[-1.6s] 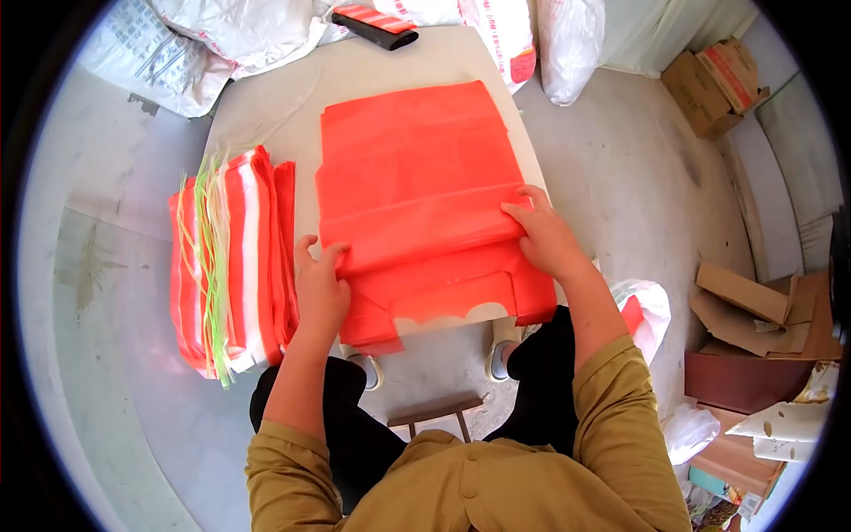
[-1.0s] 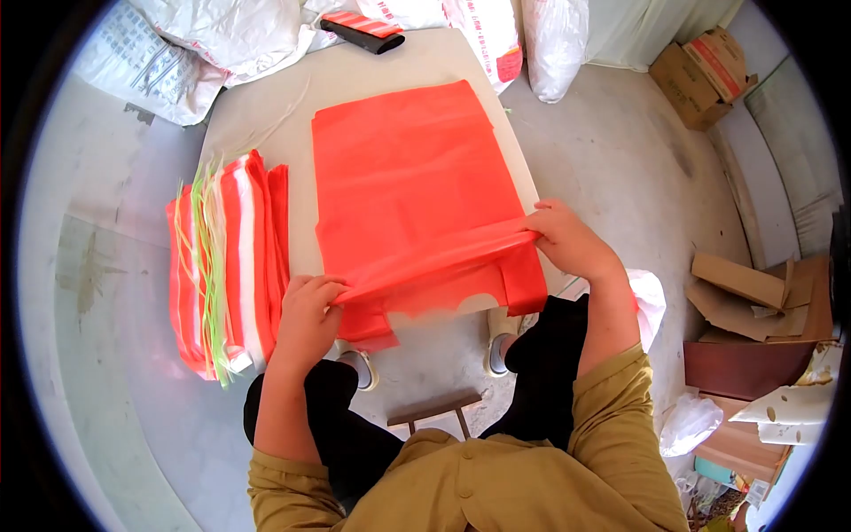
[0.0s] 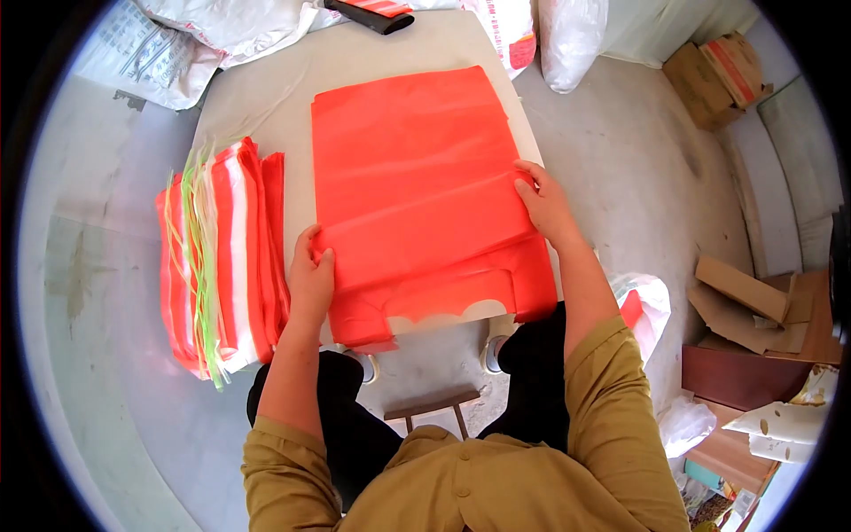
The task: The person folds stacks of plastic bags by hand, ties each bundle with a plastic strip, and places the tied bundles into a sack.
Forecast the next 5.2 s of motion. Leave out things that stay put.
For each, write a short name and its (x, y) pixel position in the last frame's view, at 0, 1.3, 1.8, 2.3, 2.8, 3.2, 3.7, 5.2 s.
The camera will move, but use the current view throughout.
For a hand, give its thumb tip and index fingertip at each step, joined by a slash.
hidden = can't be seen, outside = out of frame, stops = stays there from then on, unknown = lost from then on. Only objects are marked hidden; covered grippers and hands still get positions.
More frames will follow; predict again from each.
folded bundle of red plastic bags: (425, 235) (429, 243) (410, 243) (391, 251) (380, 257) (375, 263) (415, 255) (505, 351)
yellow-green plastic tie strip: hidden hidden hidden (197, 285) (199, 281) (290, 256) (419, 235) (457, 260)
left hand: (327, 250)/(315, 226) (327, 254)/(323, 227) (329, 254)/(321, 227) (197, 301)/(188, 290) (197, 299)/(194, 295) (316, 289)/(317, 281) (396, 278)/(406, 247) (395, 313)/(412, 294)
right hand: (514, 178)/(513, 164) (430, 259)/(427, 211) (437, 263)/(427, 217) (428, 259)/(421, 215) (417, 263)/(404, 221) (364, 308)/(334, 276) (478, 207)/(474, 204) (503, 247)/(503, 249)

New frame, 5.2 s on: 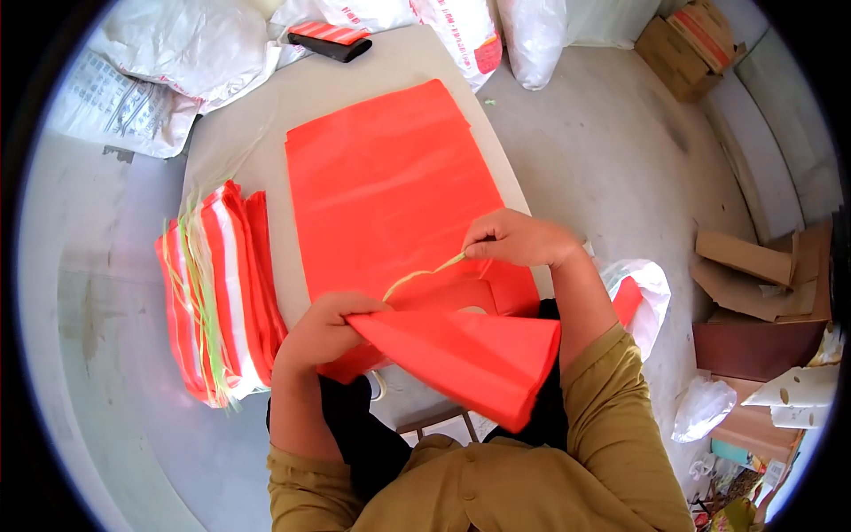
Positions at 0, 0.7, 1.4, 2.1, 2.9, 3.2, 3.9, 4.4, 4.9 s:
folded bundle of red plastic bags: (465, 356) (373, 286) stops
yellow-green plastic tie strip: (425, 273) (442, 262) (360, 248) (369, 260) (372, 261) (362, 263) (375, 268) (368, 251) (369, 256)
left hand: (372, 329)/(386, 310) (339, 267)/(338, 261) (362, 263)/(368, 248) (356, 255)/(355, 262) (339, 263)/(334, 267) (344, 264)/(339, 269) (350, 262)/(356, 259) (363, 260)/(365, 263) (362, 263)/(360, 262)
right hand: (471, 254)/(473, 256) (450, 262)/(461, 262) (369, 265)/(360, 257) (379, 260)/(362, 246) (396, 257)/(407, 256) (371, 256)/(380, 272) (368, 266)/(376, 267) (373, 263)/(367, 256) (373, 258)/(368, 254)

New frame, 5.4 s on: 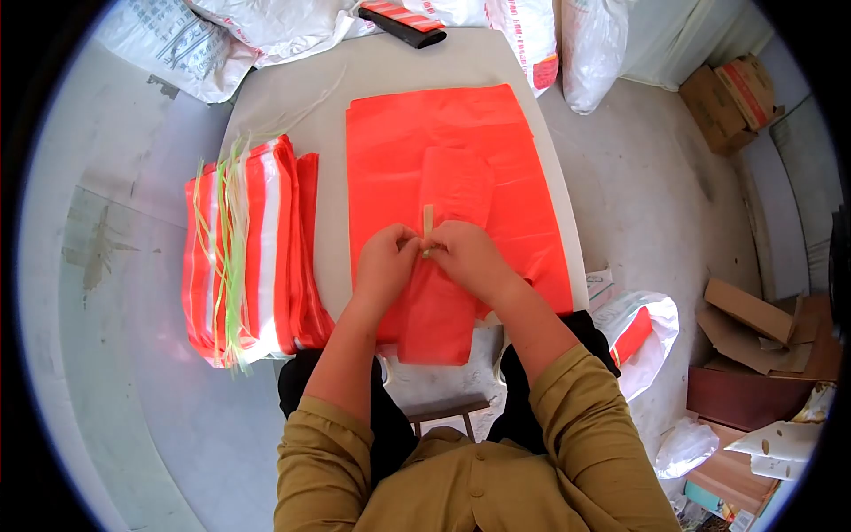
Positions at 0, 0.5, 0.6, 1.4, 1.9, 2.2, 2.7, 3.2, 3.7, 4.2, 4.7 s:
folded bundle of red plastic bags: (443, 282) (452, 263) (452, 264) (480, 350) (704, 376) (622, 354) (625, 353) (628, 348) (628, 349) (625, 341) (632, 345)
yellow-green plastic tie strip: (427, 241) (429, 250) (429, 249) (436, 297) (682, 370) (617, 346) (619, 349) (613, 352) (614, 350) stops
left hand: (416, 241)/(415, 242) (417, 245)/(405, 221) (422, 244)/(407, 219) (392, 265)/(412, 252) (431, 283)/(468, 271) (437, 273)/(462, 268) (446, 274)/(465, 267) (456, 288)/(473, 277) (453, 279)/(460, 267) (461, 275)/(476, 262) (419, 296)/(422, 271)
right hand: (432, 252)/(428, 247) (468, 254)/(481, 202) (460, 246)/(486, 193) (446, 329)/(461, 264) (680, 394)/(684, 361) (596, 370)/(606, 361) (595, 372)/(617, 360) (584, 377)/(599, 354) (622, 325)/(636, 319) (588, 354)/(601, 337) (622, 350)/(621, 347)

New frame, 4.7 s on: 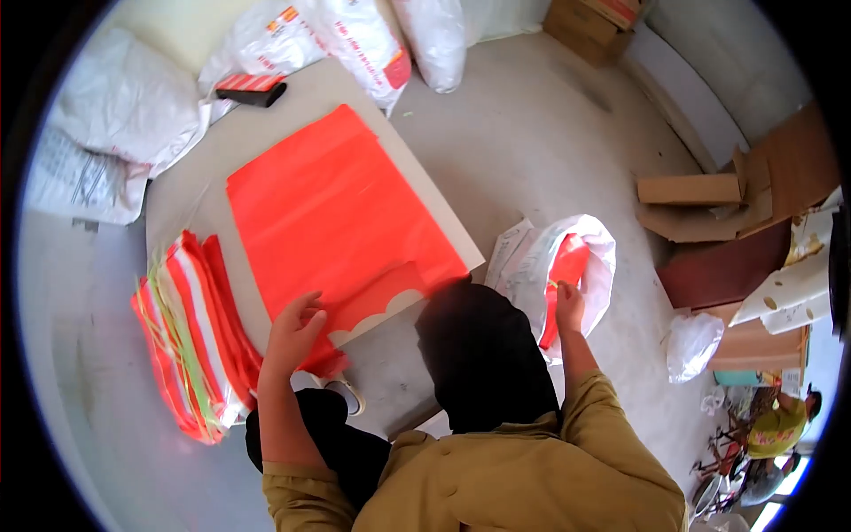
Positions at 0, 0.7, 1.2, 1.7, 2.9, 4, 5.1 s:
red plastic vest bag: (339, 219) (321, 224) stops
left hand: (320, 314)/(319, 294) (302, 326)/(295, 300) (287, 304)/(269, 284) (332, 296)/(326, 273) (301, 283)/(297, 269) (267, 295)/(239, 281) (310, 307)/(286, 272)
right hand: (559, 285)/(558, 282) (338, 269)/(331, 242) (334, 261)/(321, 233) (357, 271)/(344, 262) (333, 247)/(352, 242) (342, 234)/(346, 232) (355, 266)/(356, 263)

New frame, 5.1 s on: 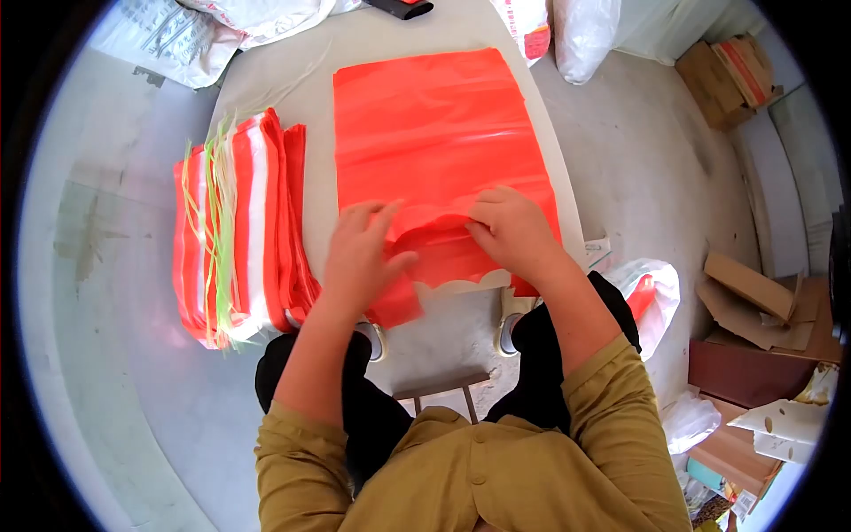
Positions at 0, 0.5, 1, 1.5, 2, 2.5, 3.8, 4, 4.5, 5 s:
red plastic vest bag: (439, 160) (446, 143) (465, 196) (662, 177) (438, 163) (439, 179) (452, 172) (451, 178) (448, 185) (437, 179)
left hand: (403, 247)/(395, 199) (430, 216)/(442, 197) (528, 328)/(550, 309) (552, 310)/(557, 285) (452, 286)/(455, 277) (457, 302)/(465, 298) (434, 255)/(456, 243) (440, 264)/(459, 257) (427, 339)/(422, 340) (360, 263)/(348, 233)
right hand: (475, 224)/(477, 221) (449, 230)/(436, 223) (473, 220)/(451, 215) (449, 185)/(447, 155) (418, 173)/(421, 142) (452, 233)/(446, 210) (549, 230)/(562, 214) (543, 273)/(559, 242) (526, 316)/(551, 270) (487, 251)/(485, 219)

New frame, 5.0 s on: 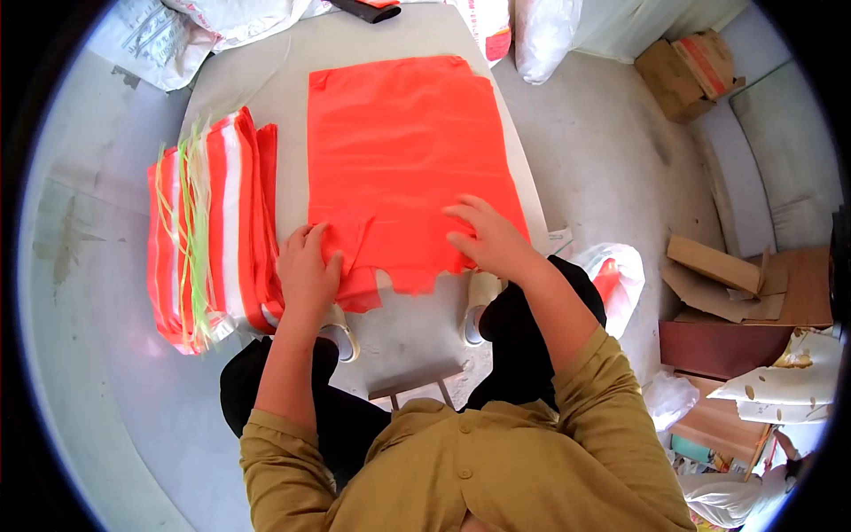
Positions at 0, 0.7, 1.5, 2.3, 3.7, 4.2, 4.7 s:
left hand: (333, 255)/(321, 225) (349, 238)/(337, 204) (384, 237)/(381, 210) (381, 255)/(392, 234) (390, 259)/(396, 239) (386, 256)/(397, 232) (330, 248)/(344, 230)
right hand: (455, 236)/(451, 206) (426, 246)/(420, 222) (402, 231)/(396, 200) (432, 262)/(411, 252) (430, 264)/(412, 248) (434, 252)/(418, 236) (440, 248)/(422, 231)

